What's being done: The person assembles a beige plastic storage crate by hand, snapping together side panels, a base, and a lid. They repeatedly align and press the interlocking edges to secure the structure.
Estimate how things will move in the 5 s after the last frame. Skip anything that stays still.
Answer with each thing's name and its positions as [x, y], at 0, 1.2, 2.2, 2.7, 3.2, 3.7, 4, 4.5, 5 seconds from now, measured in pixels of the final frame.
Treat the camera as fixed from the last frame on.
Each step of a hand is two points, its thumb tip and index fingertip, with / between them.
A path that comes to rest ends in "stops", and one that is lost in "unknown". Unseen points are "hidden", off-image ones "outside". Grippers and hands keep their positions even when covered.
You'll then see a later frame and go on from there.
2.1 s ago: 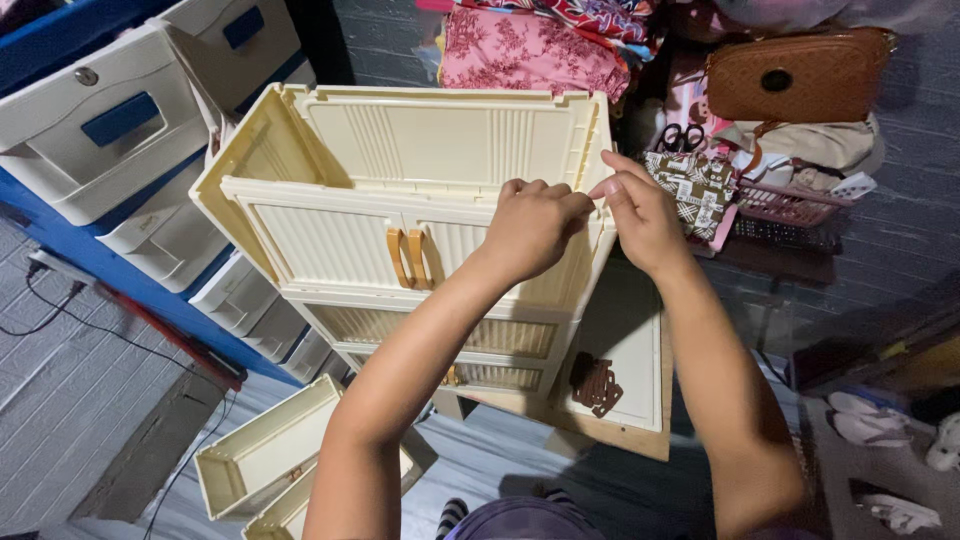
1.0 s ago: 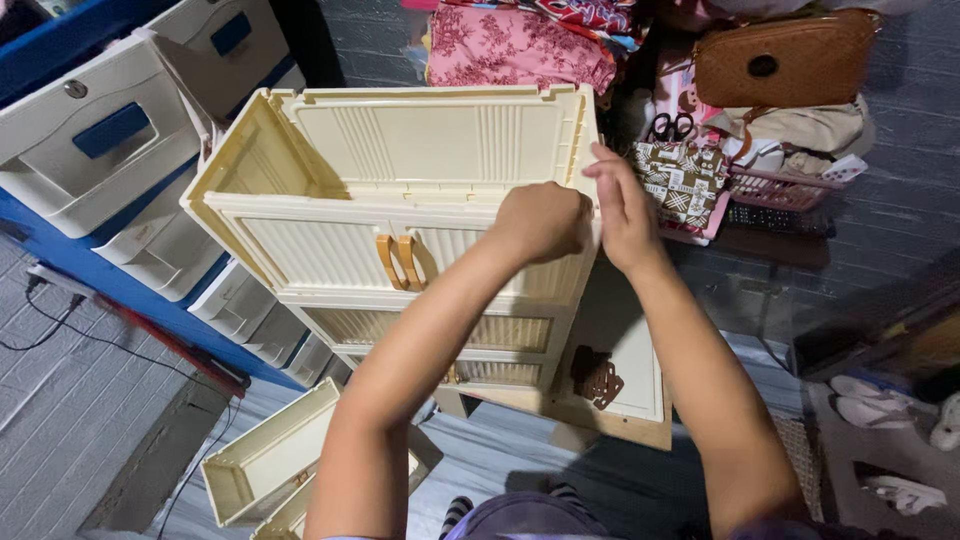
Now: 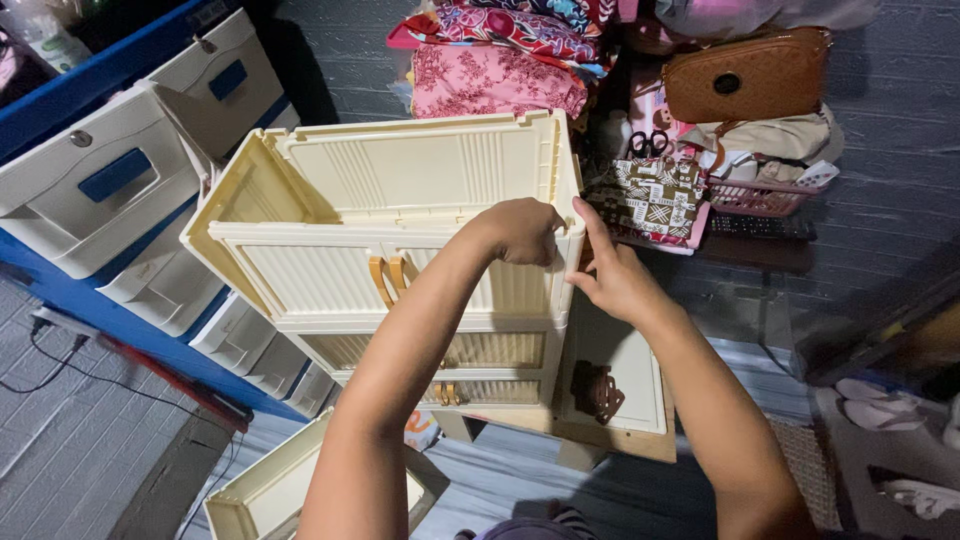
beige plastic crate with ribbed doors and gold handles: [390, 225] [390, 229] [383, 228] [345, 221] [322, 224] [334, 230] [335, 230] [380, 223] [394, 225]
left hand: [548, 266]/[547, 248] [491, 256]/[480, 234] [186, 255]/[169, 237] [192, 260]/[180, 222] [196, 260]/[187, 224] [205, 261]/[194, 225] [209, 261]/[193, 226] [253, 287]/[238, 243] [254, 290]/[234, 252]
right hand: [567, 281]/[581, 199] [548, 268]/[582, 208] [299, 272]/[286, 231] [216, 259]/[215, 231] [214, 254]/[230, 237] [221, 260]/[230, 237] [223, 264]/[224, 240] [258, 265]/[266, 265] [270, 267]/[273, 265]

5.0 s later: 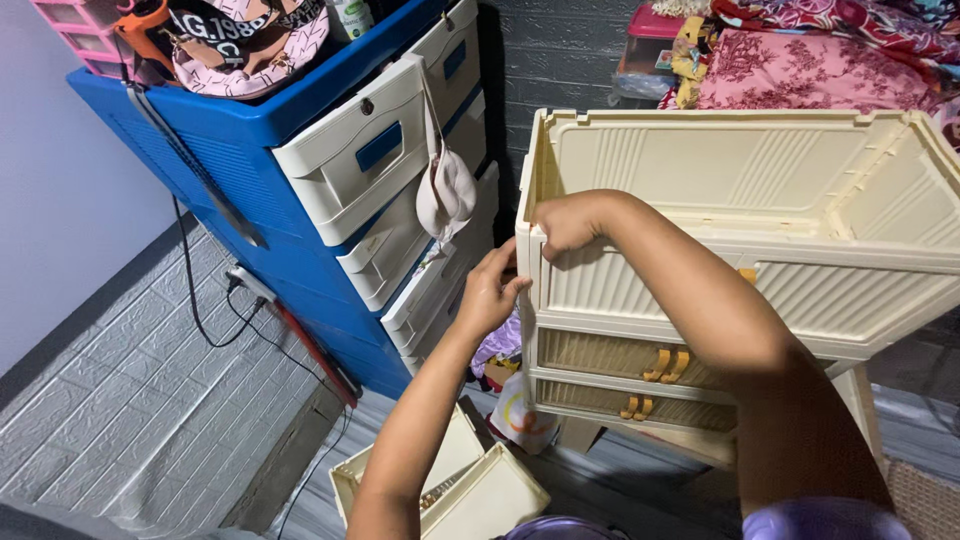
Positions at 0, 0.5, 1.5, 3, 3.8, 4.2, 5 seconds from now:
beige plastic crate with ribbed doors and gold handles: [735, 233] [736, 230] [746, 231] [733, 239] [735, 221] [645, 260] [414, 353]
left hand: [529, 281]/[520, 238] [525, 299]/[522, 258] [527, 295]/[517, 256] [536, 206]/[533, 201] [493, 274]/[484, 248] [419, 348]/[407, 313] [184, 448]/[204, 412]
right hand: [550, 259]/[544, 256] [549, 261]/[542, 260] [652, 270]/[659, 246] outside outside/[954, 169] [840, 230]/[828, 187] [572, 365]/[590, 305]

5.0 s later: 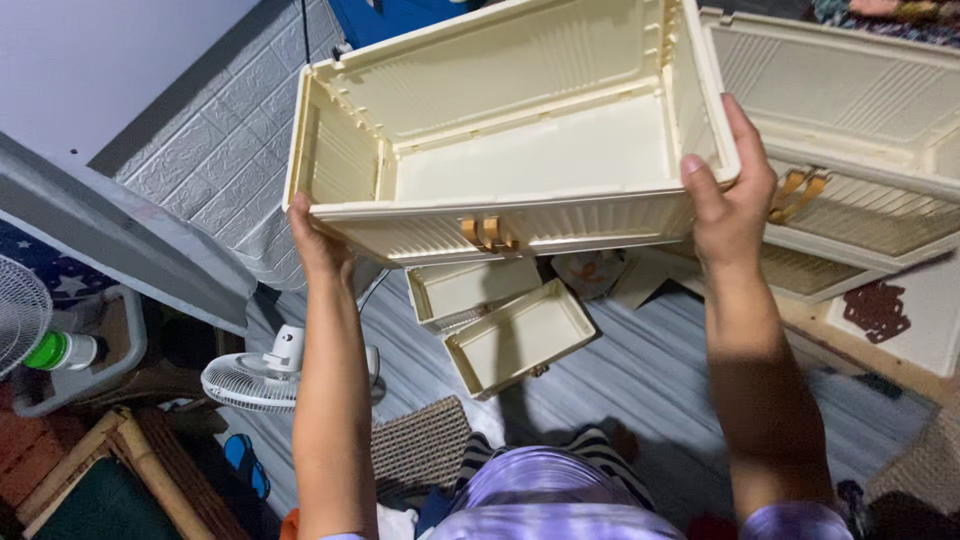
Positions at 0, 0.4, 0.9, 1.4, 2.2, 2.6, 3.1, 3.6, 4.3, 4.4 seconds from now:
beige plastic crate with ribbed doors and gold handles: [510, 138] [446, 176] [459, 226] [488, 277] [502, 317] [513, 321] [515, 327] [517, 328] stops
left hand: [298, 198]/[310, 178] [284, 245]/[300, 223] [345, 297]/[345, 287] [379, 348]/[377, 330] [414, 383]/[412, 368] [439, 381]/[434, 365] [450, 386]/[444, 371] [454, 389]/[445, 371] [457, 396]/[450, 379] [457, 395]/[449, 381]
right hand: [686, 157]/[726, 98] [567, 201]/[596, 139] [587, 247]/[592, 195] [618, 282]/[625, 233] [608, 306]/[607, 270] [608, 311]/[606, 279] [604, 300]/[600, 272] [608, 299]/[600, 273] [616, 304]/[609, 278] [616, 307]/[609, 280]

